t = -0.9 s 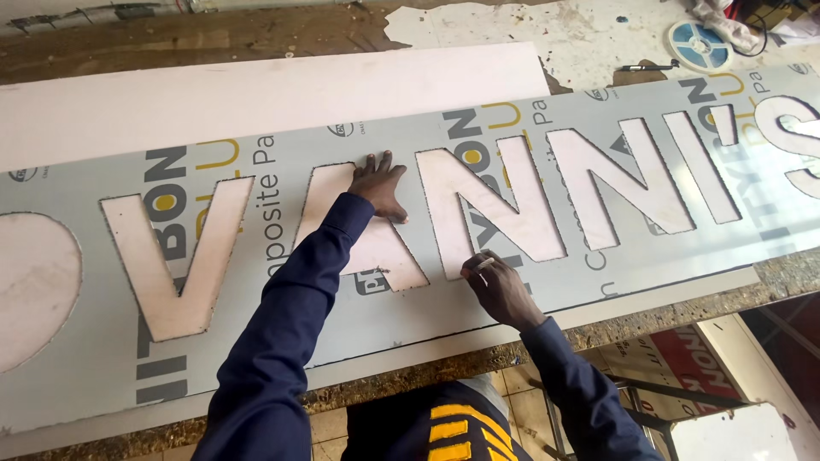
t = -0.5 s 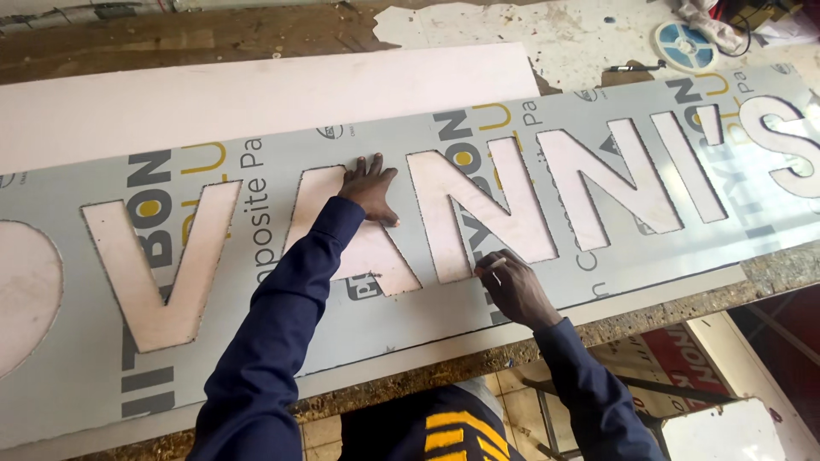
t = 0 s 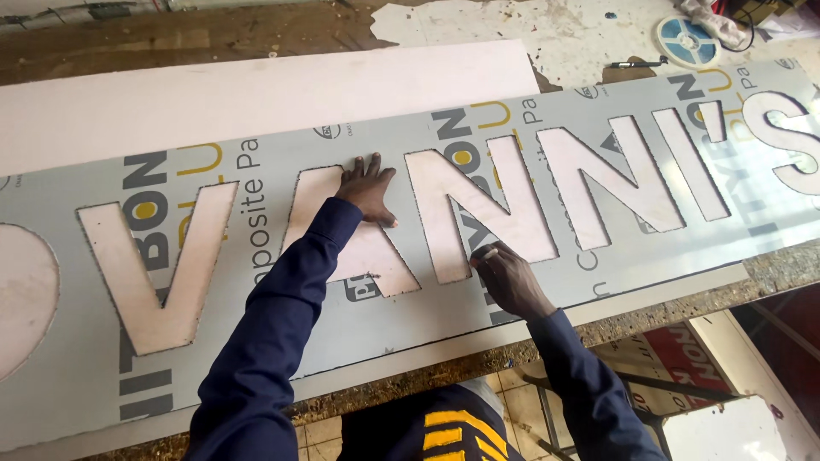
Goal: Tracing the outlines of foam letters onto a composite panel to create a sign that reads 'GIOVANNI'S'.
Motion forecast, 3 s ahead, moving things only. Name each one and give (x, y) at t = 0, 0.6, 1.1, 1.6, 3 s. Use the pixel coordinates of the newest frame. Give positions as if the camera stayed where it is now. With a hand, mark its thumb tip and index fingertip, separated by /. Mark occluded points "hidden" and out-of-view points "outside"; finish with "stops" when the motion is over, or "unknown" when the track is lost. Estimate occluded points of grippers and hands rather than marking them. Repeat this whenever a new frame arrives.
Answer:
small white pencil: (487, 256) (478, 227) (471, 208) (468, 196) (461, 183)
right hand: (476, 261)/(472, 263) (467, 236)/(463, 238) (459, 217)/(457, 217) (459, 208)/(456, 209) (451, 185)/(451, 185)

